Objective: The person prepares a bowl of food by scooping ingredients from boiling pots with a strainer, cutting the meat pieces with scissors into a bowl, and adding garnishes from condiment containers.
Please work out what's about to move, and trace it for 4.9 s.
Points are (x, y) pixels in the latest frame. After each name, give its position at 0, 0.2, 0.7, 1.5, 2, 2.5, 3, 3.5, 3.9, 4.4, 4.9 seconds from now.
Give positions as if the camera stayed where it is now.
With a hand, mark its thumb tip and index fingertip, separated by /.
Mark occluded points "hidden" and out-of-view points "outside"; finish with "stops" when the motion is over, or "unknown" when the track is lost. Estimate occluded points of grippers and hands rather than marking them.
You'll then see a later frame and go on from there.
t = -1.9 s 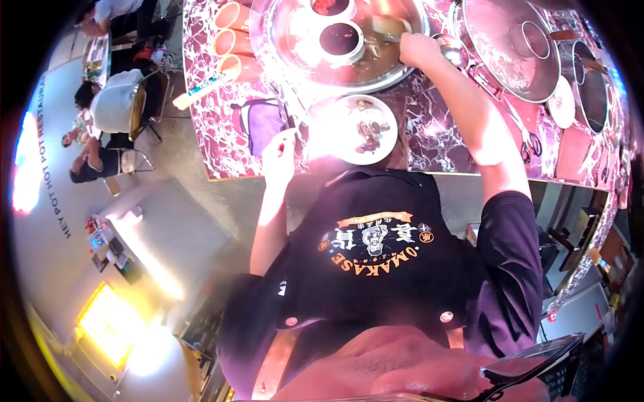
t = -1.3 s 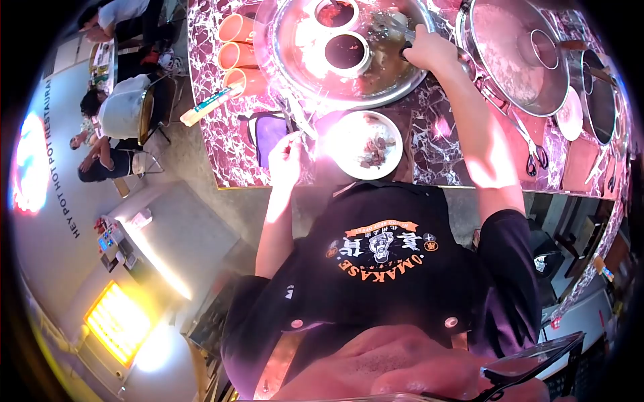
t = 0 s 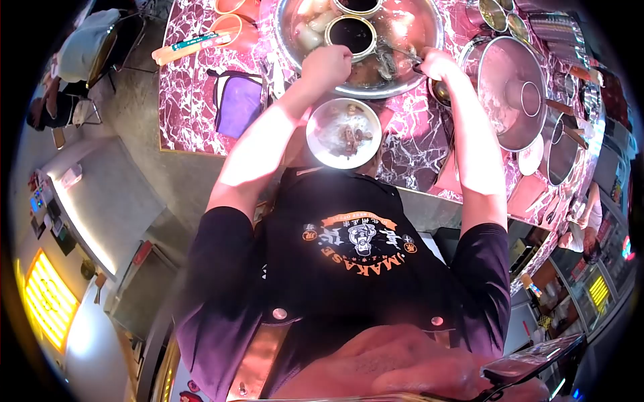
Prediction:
black-handled kitchen scissors: (411, 56) (423, 63) (421, 75) (419, 81) (412, 138) (377, 162) (382, 169) (385, 156) (430, 61) (406, 27) (422, 38)
thin metal two-pronged fork: (362, 57) (368, 62) (374, 61) (373, 60) (341, 118) (317, 154) (319, 162) (308, 155) (309, 142) (299, 132) (295, 127)
piece of boiled meat: (386, 63) (388, 62) (386, 66) (388, 62) (360, 115) (331, 147) (333, 151) hidden hidden hidden hidden
left hand: (349, 58)/(348, 57) (352, 68)/(353, 67) (363, 68)/(365, 66) (362, 68)/(362, 65) (322, 126)/(329, 122) (303, 162)/(308, 157) (304, 171)/(307, 163) (289, 160)/(292, 161) (287, 153)/(294, 151) (276, 150)/(281, 147) (274, 146)/(278, 146)
right hand: (420, 68)/(424, 60) (439, 82)/(438, 72) (434, 100)/(440, 82) (427, 102)/(433, 85) (425, 172)/(430, 142) (392, 190)/(396, 162) (398, 195)/(397, 170) (413, 183)/(405, 162) (440, 79)/(444, 67) (417, 35)/(417, 27) (431, 53)/(433, 38)

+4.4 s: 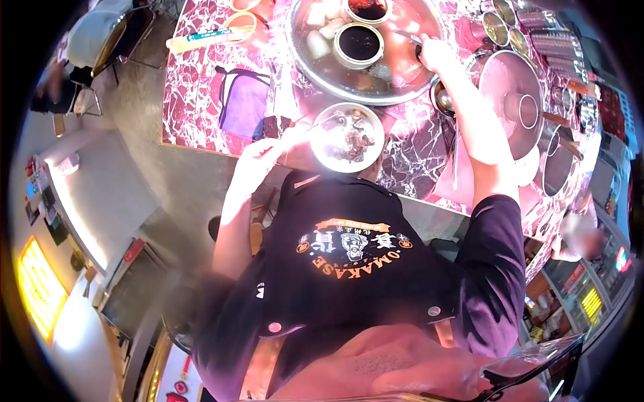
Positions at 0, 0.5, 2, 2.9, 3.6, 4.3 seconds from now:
black-handled kitchen scissors: (413, 38) (427, 49) (424, 85) (403, 63) (404, 64) (415, 61)
thin metal two-pronged fork: (305, 133) (301, 127) (305, 128) (306, 124) (313, 117) (316, 117)
left hand: (281, 149)/(287, 146) (279, 145)/(283, 145) (286, 140)/(291, 138) (279, 139)/(284, 136) (288, 133)/(296, 130) (295, 134)/(300, 130)
right hand: (423, 46)/(423, 38) (435, 64)/(438, 50) (445, 112)/(438, 96) (411, 74)/(414, 65) (415, 75)/(416, 69) (423, 75)/(426, 68)

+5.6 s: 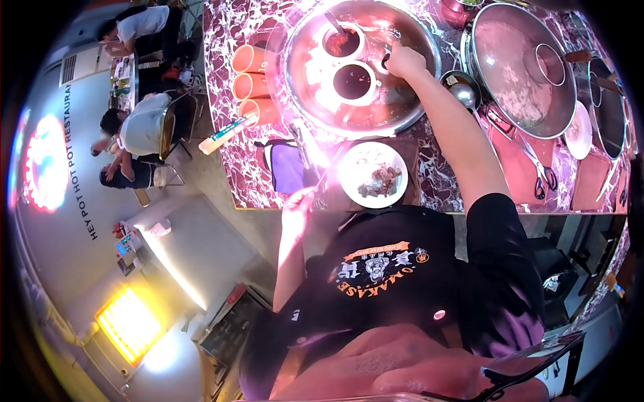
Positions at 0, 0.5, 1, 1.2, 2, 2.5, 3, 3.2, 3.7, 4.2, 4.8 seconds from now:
black-handled kitchen scissors: (383, 44) (382, 39) (385, 44) (394, 58) (380, 40) (424, 63) (411, 154) (413, 183) (414, 200) (389, 199) (410, 211)
thin metal two-pronged fork: (327, 172) (330, 167) (331, 166) (330, 166) (325, 168) (330, 111) (341, 144) (336, 171) (346, 197) (345, 208) (346, 211)
piece of boiled meat: hidden (360, 18) (366, 18) (372, 32) (373, 32) (376, 33) (347, 134) (336, 167) (348, 202) (341, 209) hidden
left hand: (311, 192)/(316, 189) (314, 192)/(319, 189) (315, 189)/(320, 186) (315, 189)/(321, 185) (309, 192)/(314, 189) (317, 138)/(318, 132) (333, 162)/(335, 153) (325, 187)/(328, 180) (334, 210)/(337, 203) (335, 219)/(339, 212) (336, 221)/(339, 215)
right hand: (388, 60)/(396, 47) (383, 52)/(390, 43) (383, 55)/(393, 49) (396, 71)/(406, 64) (374, 40)/(381, 47) (438, 87)/(438, 65) (428, 182)/(426, 158) (432, 213)/(432, 183) (440, 222)/(429, 198) (408, 219)/(400, 194) (428, 235)/(423, 207)

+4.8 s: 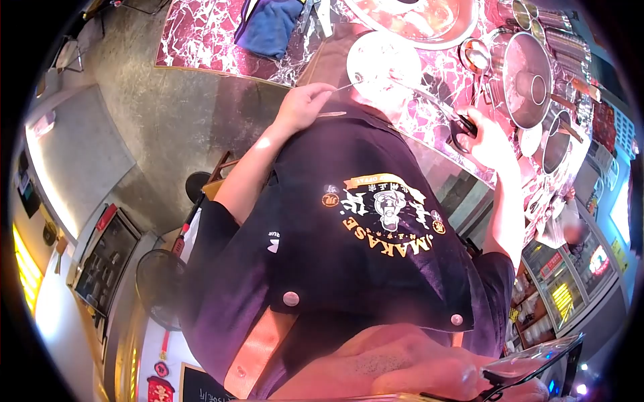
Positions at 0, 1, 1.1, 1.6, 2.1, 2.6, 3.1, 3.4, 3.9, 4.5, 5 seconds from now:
black-handled kitchen scissors: (446, 110) (482, 67) (485, 32) outside outside outside outside outside (462, 5) (434, 96) (430, 93)
thin metal two-pronged fork: (346, 86) (329, 43) (329, 42) (337, 30) (345, 28) (347, 25) (347, 25) (345, 25) (354, 24) (361, 69) (320, 47)
small piece of boiled meat: hidden hidden hidden hidden hidden hidden outside outside outside (386, 71) (377, 69)
left hand: (328, 94)/(331, 90) (297, 58)/(302, 54) (301, 54)/(306, 50) (318, 41)/(321, 37) (326, 36)/(329, 32) (326, 36)/(329, 32) (326, 36)/(330, 33) (324, 36)/(327, 32) (328, 36)/(332, 31) (342, 77)/(345, 71) (293, 67)/(296, 61)
right hand: (460, 137)/(460, 112) (492, 97)/(490, 77) (489, 52)/(493, 44) (450, 4)/(448, 4) outside (450, 1)/outside outside outside (460, 19)/(466, 13) (449, 125)/(449, 99) (454, 122)/(448, 96)

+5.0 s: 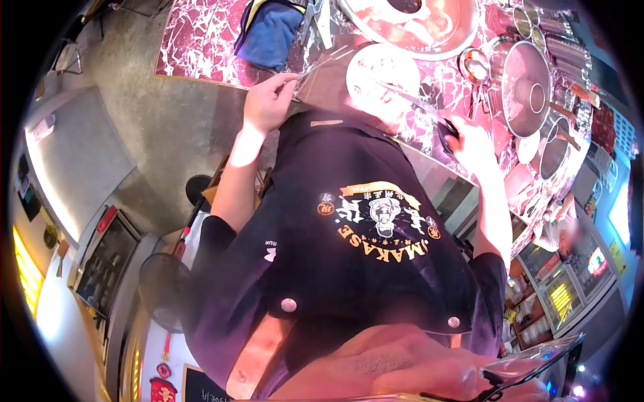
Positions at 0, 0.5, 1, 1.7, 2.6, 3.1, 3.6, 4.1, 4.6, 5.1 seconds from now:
black-handled kitchen scissors: (428, 109) (412, 39) (417, 42) (421, 50) (443, 53) (447, 45) (438, 51) (442, 46) (464, 43) (453, 39)
thin metal two-pronged fork: (320, 63) (327, 54) (322, 52) (312, 54) (385, 27) (388, 26) (383, 16) (405, 24) (408, 20) (383, 26)
chunk of boiled meat: hidden hidden hidden (386, 27) (411, 33) (407, 29) (404, 34) (423, 29) (430, 24) hidden
left hand: (294, 83)/(296, 77) (300, 73)/(302, 69) (297, 71)/(299, 67) (289, 77)/(289, 72) (364, 24)/(361, 25) (373, 22)/(374, 21) (364, 17)/(361, 18) (390, 28)/(389, 27) (394, 21)/(392, 18) (365, 29)/(363, 27)
right hand: (451, 138)/(446, 112) (418, 50)/(419, 38) (424, 50)/(423, 44) (439, 75)/(431, 54) (464, 66)/(463, 60) (466, 69)/(465, 51) (453, 73)/(452, 57) (456, 65)/(453, 47) (473, 64)/(479, 50) (460, 57)/(464, 51)

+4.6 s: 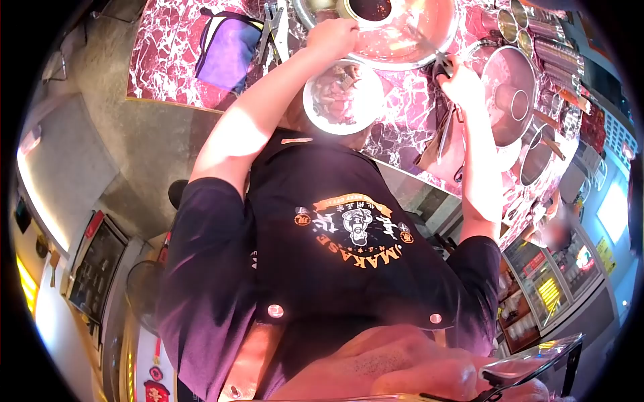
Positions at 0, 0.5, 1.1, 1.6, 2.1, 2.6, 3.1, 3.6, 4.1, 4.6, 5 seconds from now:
black-handled kitchen scissors: (436, 51) (425, 46) (423, 52) (413, 28) (417, 18) (427, 32) (419, 51) (431, 33) (433, 36) (439, 32) (417, 28)
thin metal two-pronged fork: (372, 29) (345, 38) (346, 36) (328, 45) (319, 45) (325, 44) (318, 45) (320, 43) (323, 44) (326, 38) (308, 49)
left hand: (356, 31)/(355, 28) (324, 43)/(323, 39) (319, 45)/(319, 42) (303, 59)/(306, 57) (306, 52)/(308, 49) (318, 53)/(320, 50) (302, 52)/(307, 50) (303, 52)/(305, 49) (306, 55)/(308, 52) (302, 51)/(304, 45) (281, 74)/(284, 70)
right hand: (444, 75)/(452, 58) (432, 65)/(438, 58) (430, 67)/(437, 60) (416, 45)/(422, 39) (412, 28)/(419, 29) (428, 26)/(424, 28) (421, 53)/(411, 55) (440, 45)/(436, 43) (433, 51)/(442, 46) (440, 34)/(442, 47) (418, 28)/(422, 35)

